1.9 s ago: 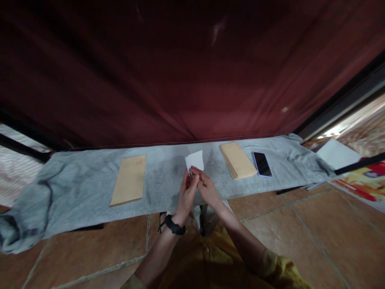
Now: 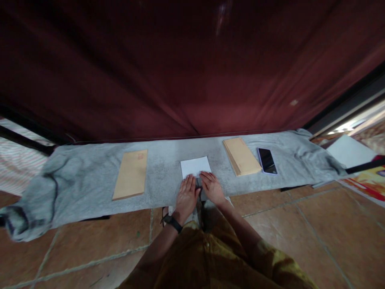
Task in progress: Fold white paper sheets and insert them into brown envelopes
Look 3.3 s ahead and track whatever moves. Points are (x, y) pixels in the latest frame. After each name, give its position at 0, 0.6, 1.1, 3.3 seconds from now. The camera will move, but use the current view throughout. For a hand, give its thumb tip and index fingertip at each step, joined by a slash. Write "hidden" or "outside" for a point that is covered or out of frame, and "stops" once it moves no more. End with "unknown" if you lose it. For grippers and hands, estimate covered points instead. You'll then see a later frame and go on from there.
left hand: (198, 189)/(197, 178) (197, 191)/(193, 178) (196, 193)/(190, 179) (128, 188)/(123, 185)
right hand: (201, 182)/(197, 176) (196, 185)/(192, 177) (203, 185)/(200, 176) (204, 168)/(204, 169)

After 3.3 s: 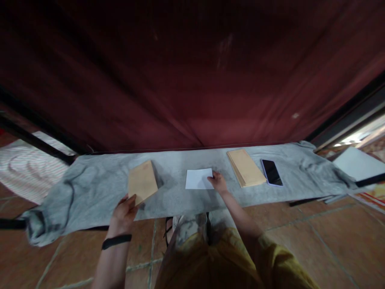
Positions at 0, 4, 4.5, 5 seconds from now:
brown envelope: (142, 182) (186, 201) (191, 204) (179, 199)
left hand: (138, 196)/(135, 193) (189, 212)/(200, 194) (191, 215)/(205, 197) (185, 208)/(191, 187)

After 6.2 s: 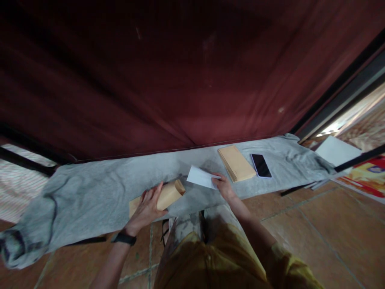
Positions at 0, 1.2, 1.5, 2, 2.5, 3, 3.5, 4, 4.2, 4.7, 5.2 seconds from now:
brown envelope: (158, 199) (166, 197) (169, 195) (169, 194) (171, 193) (184, 173) (187, 175) stops
left hand: (164, 208)/(162, 183) (172, 207)/(174, 184) (175, 206)/(177, 182) (176, 205)/(179, 182) (177, 204)/(181, 182) (181, 195)/(184, 179) (191, 194)/(192, 184) (188, 197)/(191, 186) (188, 197)/(193, 188) stops

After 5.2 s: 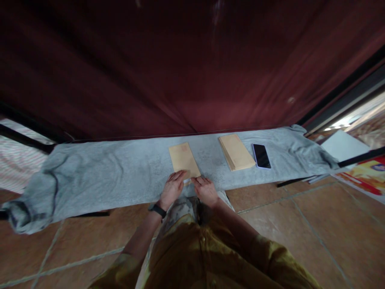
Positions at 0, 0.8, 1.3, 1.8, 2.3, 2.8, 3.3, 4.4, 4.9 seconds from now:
left hand: (181, 182)/(188, 172) (183, 182)/(188, 174) (185, 183)/(190, 176) (186, 185)/(189, 179) (183, 180)/(185, 181) (196, 195)/(194, 182) (191, 194)/(191, 181) (183, 196)/(183, 185) (181, 192)/(181, 183)
right hand: (195, 187)/(191, 179) (196, 185)/(194, 179) (196, 184)/(193, 181) (194, 180)/(193, 180) (194, 177)/(194, 177) (195, 177)/(193, 176) (193, 188)/(190, 179) (185, 191)/(183, 181) (194, 186)/(191, 177)

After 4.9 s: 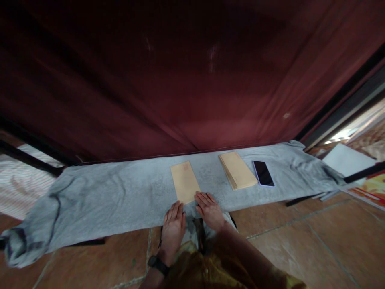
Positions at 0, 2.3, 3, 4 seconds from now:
brown envelope: (185, 181) (194, 180) (238, 161) (238, 167)
left hand: (184, 214)/(184, 204) (195, 203)/(193, 202) (242, 182)/(237, 182) (238, 185)/(231, 175)
right hand: (197, 208)/(194, 197) (209, 194)/(209, 196) (255, 175)/(253, 176) (257, 177)/(254, 175)

